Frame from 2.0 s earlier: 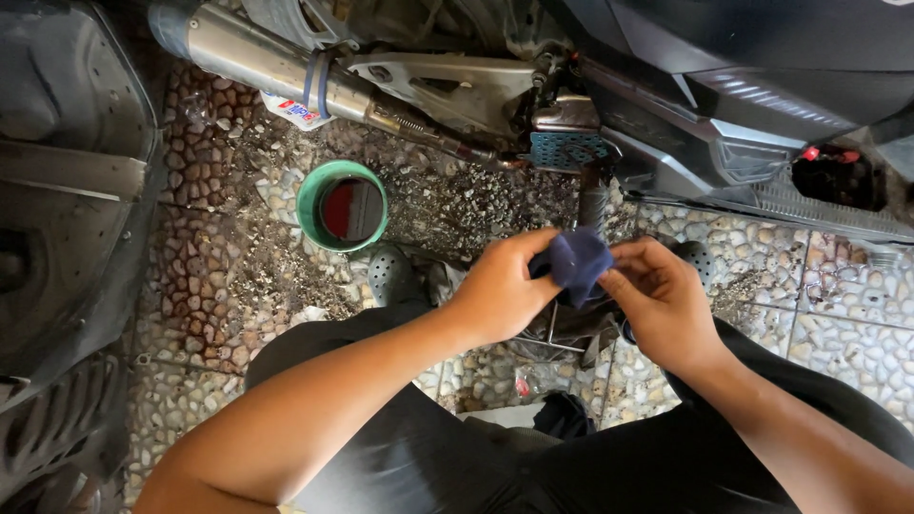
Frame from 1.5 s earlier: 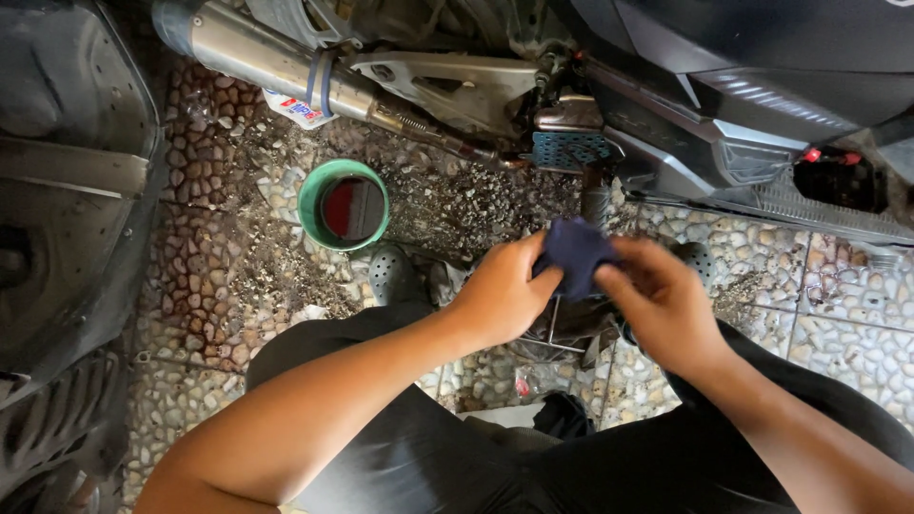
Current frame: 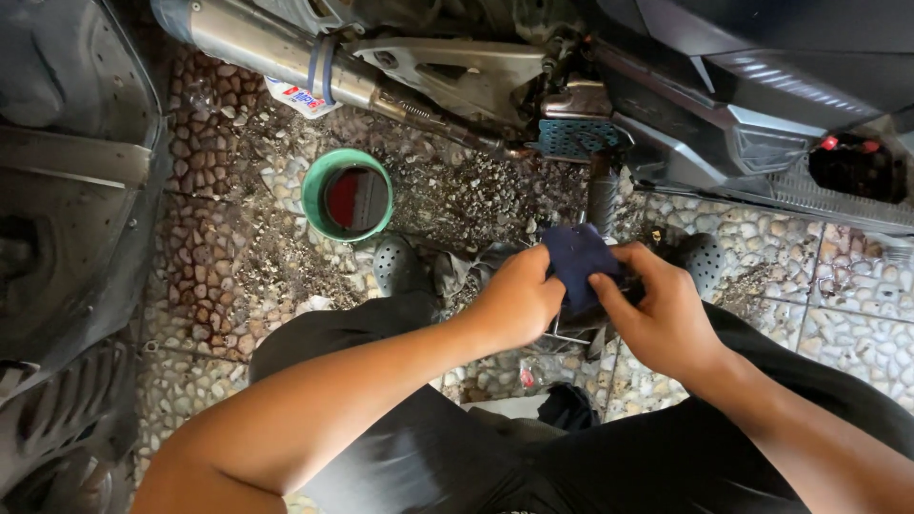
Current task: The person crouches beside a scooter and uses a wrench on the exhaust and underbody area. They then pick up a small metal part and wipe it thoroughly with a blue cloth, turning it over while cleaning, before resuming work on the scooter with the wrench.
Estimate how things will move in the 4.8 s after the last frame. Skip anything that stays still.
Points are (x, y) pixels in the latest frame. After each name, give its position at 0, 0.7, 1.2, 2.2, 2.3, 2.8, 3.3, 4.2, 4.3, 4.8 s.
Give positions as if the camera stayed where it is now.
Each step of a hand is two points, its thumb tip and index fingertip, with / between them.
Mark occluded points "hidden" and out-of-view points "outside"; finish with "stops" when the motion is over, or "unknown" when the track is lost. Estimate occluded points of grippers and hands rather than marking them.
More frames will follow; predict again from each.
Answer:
blue cloth: (578, 264) (586, 259) (602, 250) (593, 260) (593, 261) (584, 267) (622, 342) (601, 228) (597, 228) (590, 230)
left hand: (559, 282)/(579, 264) (571, 272)/(585, 258) (576, 261)/(582, 255) (579, 273)/(587, 249) (580, 277)/(583, 257) (577, 271)/(577, 262) (594, 329)/(596, 313) (582, 240)/(590, 219) (571, 250)/(586, 227) (567, 232)/(580, 227)
right hand: (596, 281)/(603, 263) (603, 278)/(611, 262) (623, 259)/(623, 248) (603, 260)/(601, 252) (606, 261)/(595, 255) (602, 277)/(611, 268) (637, 318)/(640, 297) (624, 229)/(637, 218) (624, 222)/(633, 212) (607, 246)/(609, 235)

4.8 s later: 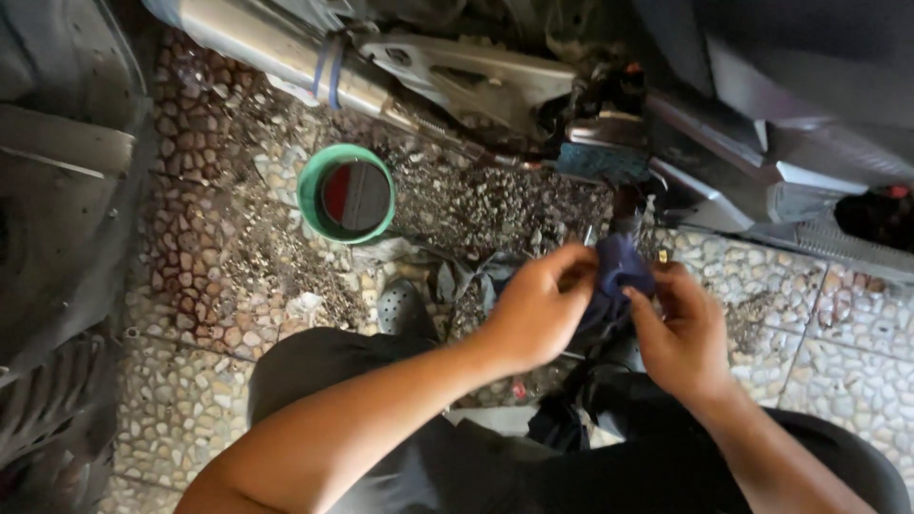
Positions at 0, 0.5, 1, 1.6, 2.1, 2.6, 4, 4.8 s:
blue cloth: (617, 278) (629, 242) (596, 275) (599, 261) (605, 263) (602, 269) (607, 290) (649, 268)
small metal bolt: hidden (591, 221) (600, 234) (609, 246) hidden hidden hidden hidden
left hand: (594, 284)/(608, 278) (568, 226)/(587, 212) (591, 266)/(589, 262) (591, 242)/(595, 226) (599, 255)/(600, 240) (600, 240)/(602, 237) (607, 266)/(610, 263) (609, 268)/(624, 238)
right hand: (631, 294)/(635, 282) (665, 256)/(674, 247) (632, 267)/(618, 243) (644, 260)/(637, 240) (628, 266)/(632, 243) (630, 266)/(629, 248) (617, 292)/(638, 275) (639, 280)/(644, 262)

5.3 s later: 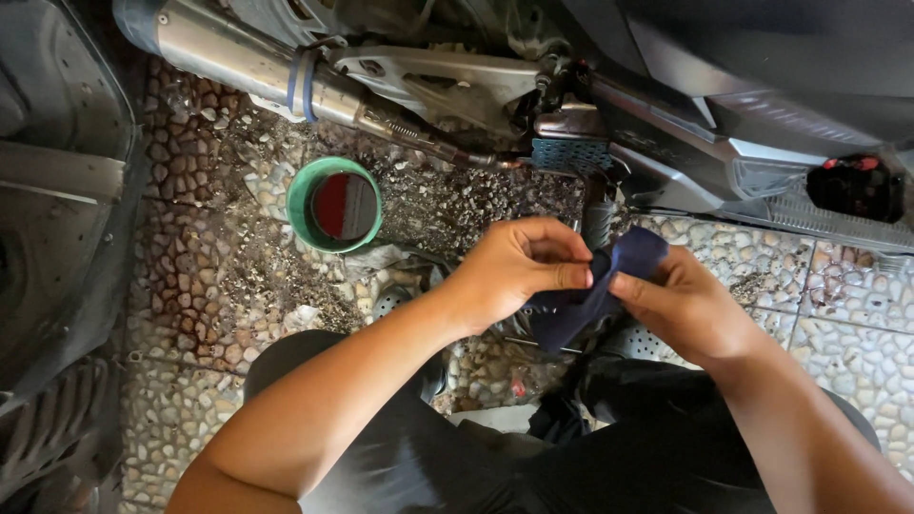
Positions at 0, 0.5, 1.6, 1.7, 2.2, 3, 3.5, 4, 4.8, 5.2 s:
blue cloth: (600, 286) (611, 265) (625, 247) (614, 251) (579, 266) (601, 259) (588, 267) (598, 255) (575, 285) (574, 289)
left hand: (583, 278)/(586, 256) (582, 264)/(585, 240) (583, 264)/(587, 245) (583, 262)/(586, 247) (548, 228)/(554, 223) (576, 260)/(582, 244) (578, 242)/(582, 229) (571, 239)/(577, 227) (569, 251)/(568, 249) (568, 250)/(569, 250)
right hand: (611, 280)/(601, 278) (615, 273)/(605, 263) (606, 262)/(606, 247) (601, 265)/(602, 251) (613, 263)/(619, 249) (608, 261)/(607, 240) (597, 259)/(603, 241) (623, 237)/(638, 218) (606, 271)/(593, 247) (617, 273)/(601, 252)

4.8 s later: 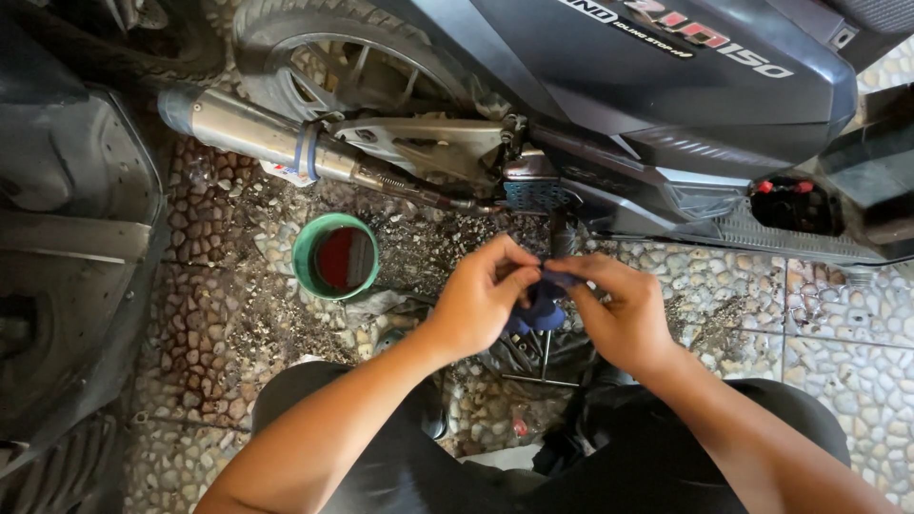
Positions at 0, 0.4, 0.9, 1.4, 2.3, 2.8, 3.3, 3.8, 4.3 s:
blue cloth: (543, 303) (542, 306) (552, 284) (534, 273) (551, 295) (551, 308) (536, 282) (545, 287) (554, 307)
small metal bolt: (543, 267) (544, 268) (548, 260) (556, 272) (554, 267) (559, 275) (569, 265) (564, 266) (562, 273)
left hand: (535, 273)/(534, 272) (536, 273)/(537, 273) (536, 272)/(535, 262) (548, 290)/(546, 277) (539, 275)/(541, 264) (542, 280)/(553, 271) (518, 247)/(524, 231) (552, 282)/(557, 254) (550, 281)/(553, 260)
right hand: (568, 289)/(554, 267) (577, 289)/(560, 271) (586, 264)/(570, 259) (568, 281)/(560, 266) (576, 270)/(571, 247) (575, 277)/(568, 268) (587, 270)/(582, 261) (580, 271)/(573, 260) (573, 281)/(578, 273)

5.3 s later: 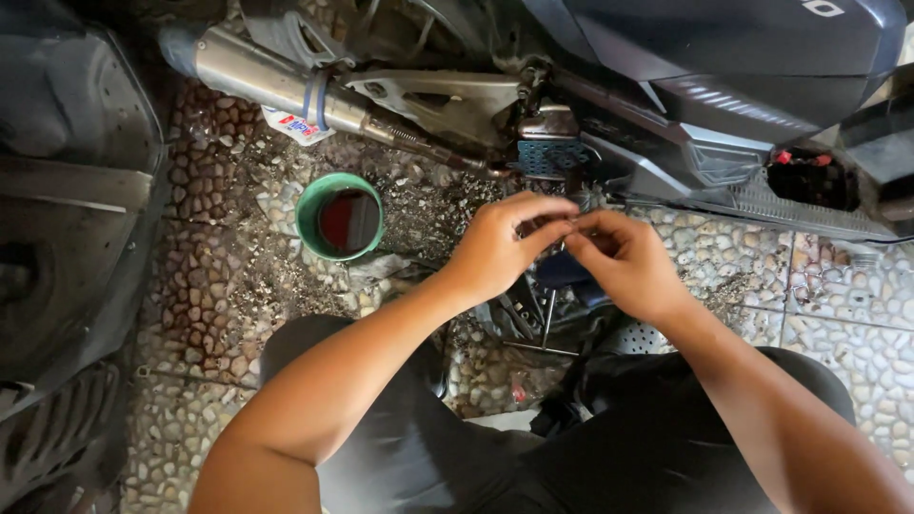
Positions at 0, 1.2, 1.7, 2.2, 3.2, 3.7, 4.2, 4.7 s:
blue cloth: (563, 271) (466, 173) (421, 210) (424, 243) (436, 244) (449, 238) (449, 246) (439, 277)
small metal bolt: (574, 220) (553, 262) hidden hidden hidden hidden hidden hidden
T-handle socket wrench: (548, 314) (548, 314) (548, 314) (548, 314) (536, 279) (541, 289) (544, 308) (546, 319)
left hand: (566, 230)/(576, 206) (431, 192)/(429, 180) (390, 215)/(386, 198) (400, 235)/(400, 232) (409, 235)/(411, 232) (422, 230)/(425, 229) (421, 232)/(423, 229) (401, 259)/(417, 252)
right hand: (571, 243)/(570, 238) (525, 253)/(517, 239) (519, 294)/(525, 283) (512, 306)/(514, 303) (529, 318)/(536, 313) (550, 288)/(563, 268) (556, 278)/(557, 269) (555, 287)/(551, 267)

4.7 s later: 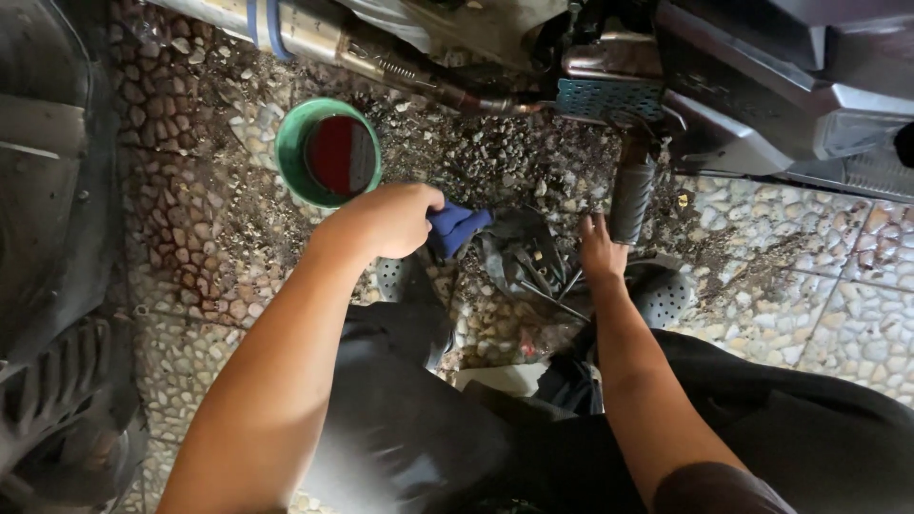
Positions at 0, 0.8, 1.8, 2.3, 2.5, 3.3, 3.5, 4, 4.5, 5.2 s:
left hand: (419, 226)/(438, 215) (447, 209)/(457, 213) (465, 112)/(455, 91) (449, 107)/(433, 81) (444, 105)/(430, 72) (421, 101)/(405, 62) (423, 102)/(407, 63) (427, 104)/(407, 63) (420, 102)/(405, 62) (428, 100)/(410, 64)
right hand: (585, 239)/(583, 217) (563, 216)/(560, 208) (588, 226)/(592, 213) (580, 209)/(579, 195) (593, 188)/(582, 187) (635, 141)/(626, 126) (634, 135)/(621, 126) (637, 135)/(604, 126) (627, 136)/(640, 138) (639, 121)/(656, 103)

